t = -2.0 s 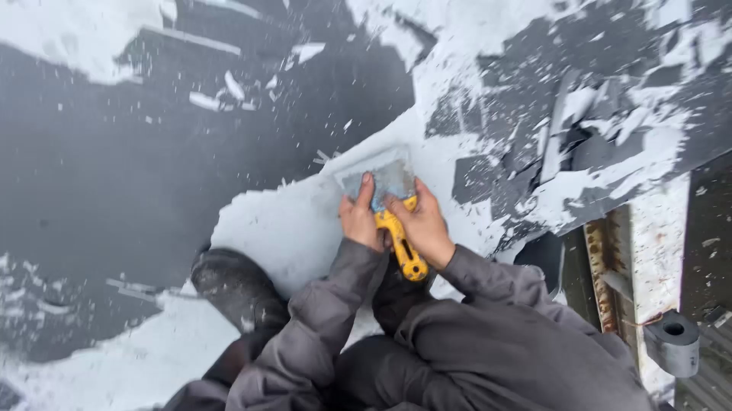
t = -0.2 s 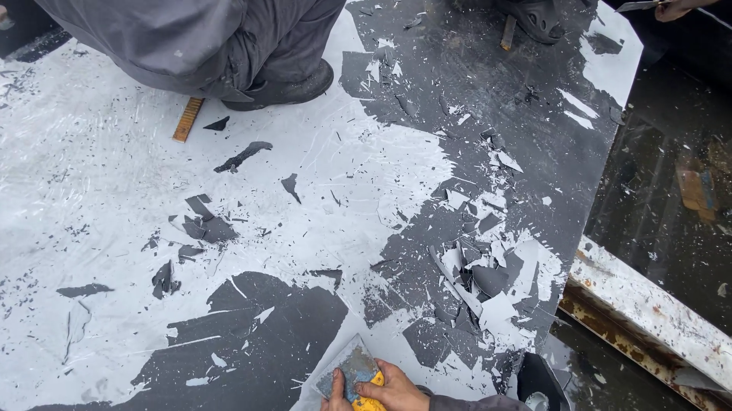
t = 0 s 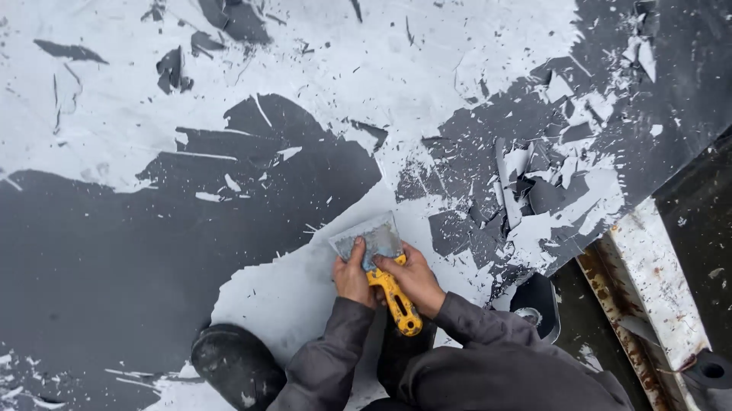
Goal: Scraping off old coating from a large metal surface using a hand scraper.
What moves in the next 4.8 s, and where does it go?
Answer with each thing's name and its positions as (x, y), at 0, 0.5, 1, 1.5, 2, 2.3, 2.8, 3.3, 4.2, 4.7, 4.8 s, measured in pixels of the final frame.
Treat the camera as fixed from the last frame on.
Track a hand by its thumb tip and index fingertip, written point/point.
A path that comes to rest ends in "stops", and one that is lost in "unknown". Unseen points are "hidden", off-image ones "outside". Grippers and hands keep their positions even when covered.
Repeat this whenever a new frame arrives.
yellow-handled metal scraper: (380, 265) (366, 239) (367, 234) (363, 232) (361, 233) (361, 234) (348, 229) (397, 211) (404, 199) (447, 186) (447, 185)
left hand: (357, 237)/(360, 237) (335, 218)/(346, 223) (344, 208)/(354, 215) (342, 201)/(347, 209) (337, 213)/(349, 216) (336, 209)/(349, 214) (326, 200)/(335, 209) (376, 189)/(383, 189) (385, 180)/(397, 186) (425, 171)/(434, 183) (426, 171)/(436, 183)
right hand: (379, 255)/(378, 246) (363, 233)/(364, 224) (363, 226)/(363, 221) (359, 219)/(359, 216) (356, 228)/(359, 220) (354, 224)/(356, 219) (345, 217)/(347, 215) (396, 207)/(399, 197) (405, 190)/(408, 180) (440, 183)/(448, 173) (441, 181)/(450, 171)

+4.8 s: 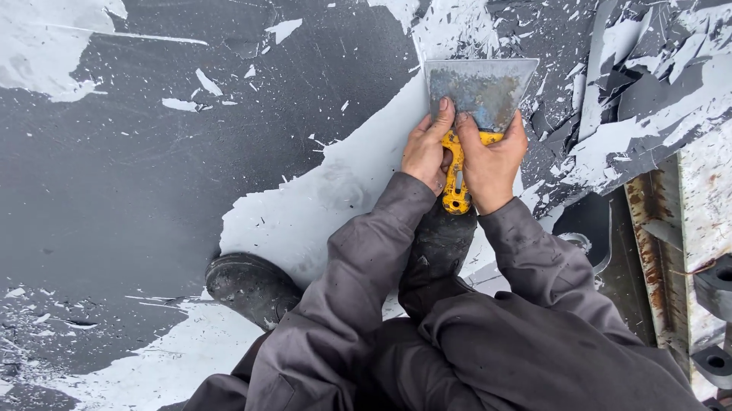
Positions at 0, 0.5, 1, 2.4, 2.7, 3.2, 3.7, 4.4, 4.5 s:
yellow-handled metal scraper: (474, 122) (390, 146) (460, 128) (392, 164) (389, 105) (467, 94) (476, 91) (438, 197) (432, 196)
left hand: (446, 101)/(459, 113) (367, 139)/(391, 132) (434, 103)/(447, 110) (352, 119)/(369, 122) (334, 51)/(363, 64) (444, 154)/(444, 135) (448, 147)/(450, 134) (424, 187)/(418, 144) (417, 182)/(405, 148)
right hand: (466, 118)/(481, 102) (392, 143)/(401, 123) (456, 122)/(468, 110) (384, 149)/(389, 141) (392, 83)/(393, 81) (495, 78)/(462, 96) (510, 75)/(474, 87) (431, 202)/(424, 164) (435, 204)/(422, 167)

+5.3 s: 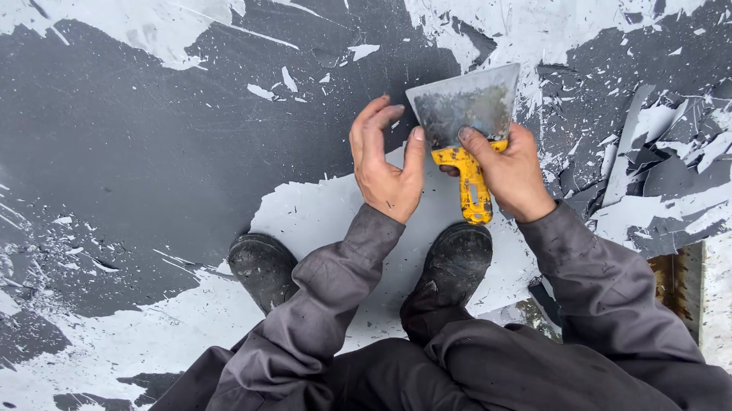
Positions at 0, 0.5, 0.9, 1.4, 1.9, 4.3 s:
yellow-handled metal scraper: (468, 137) (417, 35) (433, 26) (423, 35) (378, 144) (339, 213)
left hand: (428, 134)/(416, 115) (386, 57)/(431, 70) outside (388, 4)/outside (341, 129)/(360, 121) (327, 243)/(338, 250)
right hand: (461, 139)/(458, 130) (417, 19)/outside outside (415, 3)/outside (362, 132)/(385, 100) (366, 250)/(382, 237)

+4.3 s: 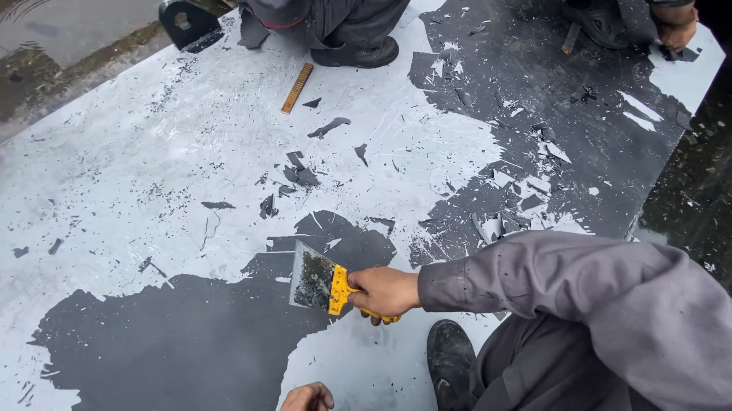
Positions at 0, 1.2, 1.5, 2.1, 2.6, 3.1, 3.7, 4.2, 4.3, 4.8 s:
yellow-handled metal scraper: (332, 288) (329, 316) (278, 281) (324, 335) (281, 314) (328, 334) (321, 328) (316, 317) (312, 313) (332, 329)
left hand: (331, 391)/(342, 396) (308, 312)/(322, 310) (260, 276)/(275, 276) (295, 333)/(311, 329) (254, 315)/(267, 308) (298, 335)/(308, 326) (289, 324)/(301, 320) (290, 313)/(302, 311) (283, 304)/(294, 304) (300, 323)/(315, 320)
right hand: (352, 299)/(360, 300) (320, 318)/(324, 325) (275, 283)/(276, 293) (314, 333)/(320, 315) (271, 315)/(278, 298) (315, 333)/(324, 317) (314, 325)/(324, 312) (308, 316)/(318, 303) (301, 308)/(310, 296) (320, 325)/(328, 312)

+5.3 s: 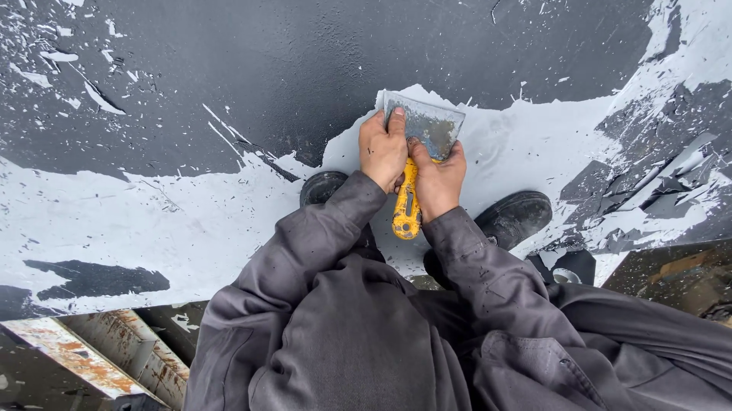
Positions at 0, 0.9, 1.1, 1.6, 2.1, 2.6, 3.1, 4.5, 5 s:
yellow-handled metal scraper: (417, 153) (427, 167) (428, 165) (439, 141) (425, 162) (440, 141) (438, 133) (432, 176) (425, 170)
left hand: (399, 107)/(407, 121) (412, 127)/(417, 138) (418, 126)/(419, 139) (434, 89)/(431, 107) (404, 122)/(415, 132) (410, 103)/(421, 114) (435, 84)/(439, 89) (428, 137)/(437, 138) (424, 122)/(424, 132)
right hand: (417, 139)/(433, 132) (429, 159)/(440, 155) (430, 162)/(438, 161) (446, 129)/(457, 128) (423, 149)/(437, 140) (438, 126)/(448, 114) (448, 115)/(456, 109) (438, 170)/(447, 162) (433, 161)/(440, 160)

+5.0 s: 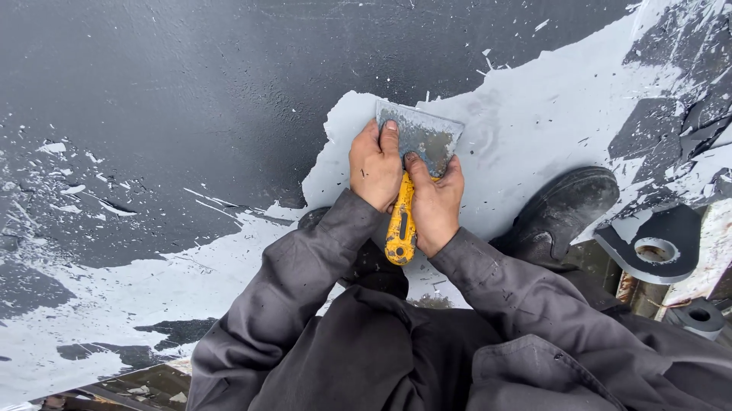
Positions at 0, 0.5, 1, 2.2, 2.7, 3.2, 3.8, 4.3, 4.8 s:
yellow-handled metal scraper: (412, 170) (407, 151) (414, 139) (432, 135) (401, 132) (397, 179) (275, 215) (367, 177) (297, 113)
left hand: (389, 124)/(397, 132) (391, 106)/(389, 126) (409, 85)/(404, 100) (396, 104)/(401, 134) (370, 128)/(385, 123) (371, 165)/(391, 152) (252, 205)/(274, 186) (350, 162)/(362, 158) (276, 114)/(291, 113)
right hand: (414, 159)/(428, 152) (413, 145)/(426, 139) (418, 129)/(429, 130) (423, 119)/(435, 103) (389, 124)/(398, 96) (390, 155)/(397, 147) (260, 187)/(271, 171) (375, 152)/(373, 148) (291, 88)/(293, 85)

